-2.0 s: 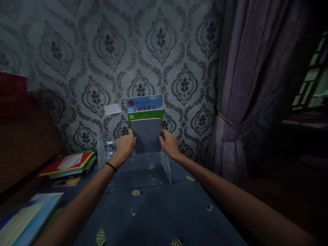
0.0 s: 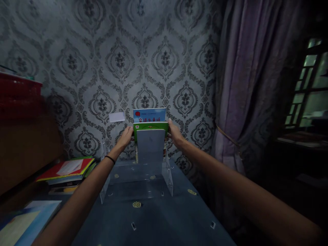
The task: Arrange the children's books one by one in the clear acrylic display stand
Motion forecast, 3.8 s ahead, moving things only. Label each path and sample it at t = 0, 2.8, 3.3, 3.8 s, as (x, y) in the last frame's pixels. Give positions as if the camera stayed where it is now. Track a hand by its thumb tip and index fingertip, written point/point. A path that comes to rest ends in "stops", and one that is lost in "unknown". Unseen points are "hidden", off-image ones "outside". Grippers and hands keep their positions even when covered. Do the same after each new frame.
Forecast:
blue picture book with an orange carp on the cover: (27, 223) (27, 223) outside outside
left hand: (133, 125)/(135, 130) (112, 185)/(115, 184) outside/(18, 233) outside/(31, 243)
right hand: (168, 117)/(160, 122) (173, 157)/(171, 154) outside outside

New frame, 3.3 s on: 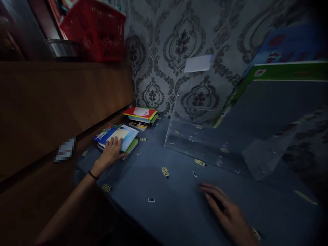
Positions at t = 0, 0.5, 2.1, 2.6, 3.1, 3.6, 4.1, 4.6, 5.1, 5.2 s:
blue picture book with an orange carp on the cover: (116, 137) (120, 141) (158, 186) (169, 189) (168, 189) (172, 190) (175, 192) (189, 171) (172, 186) (169, 185)
left hand: (126, 152)/(123, 138) (125, 155)/(130, 146) (105, 137)/(104, 135) (148, 182)/(151, 168) (153, 178)/(154, 169) (153, 178)/(154, 168) (162, 213)/(168, 195) (159, 161)/(157, 167) (159, 166)/(155, 170) (157, 168)/(154, 169)
right hand: (206, 193)/(199, 190) (202, 195)/(195, 189) (188, 202)/(177, 192) (201, 202)/(187, 193) (175, 188)/(170, 179) (176, 187)/(177, 172) (191, 191)/(190, 177) (226, 185)/(215, 173) (190, 195)/(194, 197) (188, 193)/(191, 196)

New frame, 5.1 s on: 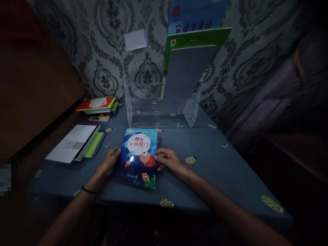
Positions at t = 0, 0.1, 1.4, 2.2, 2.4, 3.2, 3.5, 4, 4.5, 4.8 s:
left hand: (125, 147)/(124, 152) (125, 149)/(124, 152) (126, 143)/(132, 138) (148, 170)/(160, 169) (151, 187)/(161, 181) (150, 183)/(155, 175) (150, 178)/(154, 173) (151, 180)/(154, 175) (140, 168)/(143, 159) (126, 157)/(129, 155)
right hand: (151, 156)/(156, 157) (150, 156)/(155, 157) (153, 139)/(148, 133) (156, 137)/(151, 128) (155, 139)/(150, 129) (161, 162)/(153, 156) (165, 169)/(156, 164) (167, 171)/(157, 164) (157, 193)/(147, 184) (121, 226)/(113, 225)

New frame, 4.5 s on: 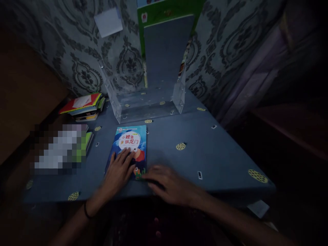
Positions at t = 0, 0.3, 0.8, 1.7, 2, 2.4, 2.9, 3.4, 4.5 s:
blue picture book with an orange carp on the cover: (128, 150) (125, 152) (124, 152) (126, 150) (122, 150) (124, 152) (128, 165) (128, 126) (145, 158)
left hand: (131, 163)/(134, 153) (115, 154)/(120, 152) (148, 150)/(145, 149) (144, 149)/(144, 148) (143, 153)/(146, 149) (116, 140)/(114, 138) (122, 140)/(122, 141) (102, 119)/(111, 111) (135, 163)/(135, 152)
right hand: (148, 184)/(138, 178) (114, 222)/(107, 222) (164, 136)/(158, 133) (159, 142)/(152, 133) (152, 150)/(148, 152) (152, 154)/(147, 152) (145, 153)/(146, 138) (148, 123)/(145, 113) (143, 141)/(142, 131)

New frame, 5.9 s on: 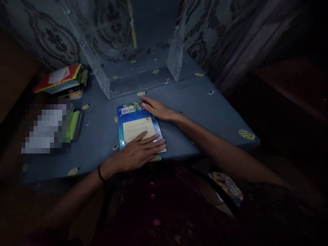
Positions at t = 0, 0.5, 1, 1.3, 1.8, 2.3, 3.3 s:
blue picture book with an orange carp on the cover: (139, 128) (136, 130) (137, 138) (139, 161) (128, 114) (130, 112) (135, 105)
left hand: (156, 156)/(169, 149) (133, 137)/(140, 135) (132, 184)/(131, 149) (121, 183)/(131, 171) (96, 109)/(111, 114) unknown
right hand: (140, 105)/(138, 98) (143, 140)/(136, 127) (162, 161)/(146, 154) (166, 189)/(148, 181) (140, 122)/(140, 124) (142, 123)/(135, 122) (145, 110)/(137, 106)

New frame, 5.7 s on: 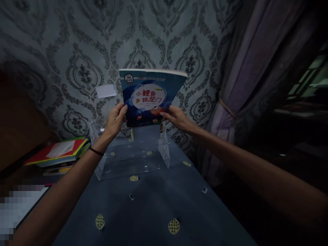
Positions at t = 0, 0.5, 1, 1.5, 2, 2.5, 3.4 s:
blue picture book with an orange carp on the cover: (149, 98) (150, 106) (148, 113) (148, 117) stops
left hand: (129, 105)/(130, 111) (132, 111)/(130, 118) (132, 118)/(130, 121) (131, 121)/(128, 121) (133, 114)/(128, 113) (132, 110)/(129, 112) (132, 121)/(129, 117)
right hand: (159, 113)/(156, 112) (160, 118)/(157, 116) (160, 123)/(164, 123) (161, 120)/(163, 115) (162, 116)/(161, 108) (166, 93)/(161, 94) unknown

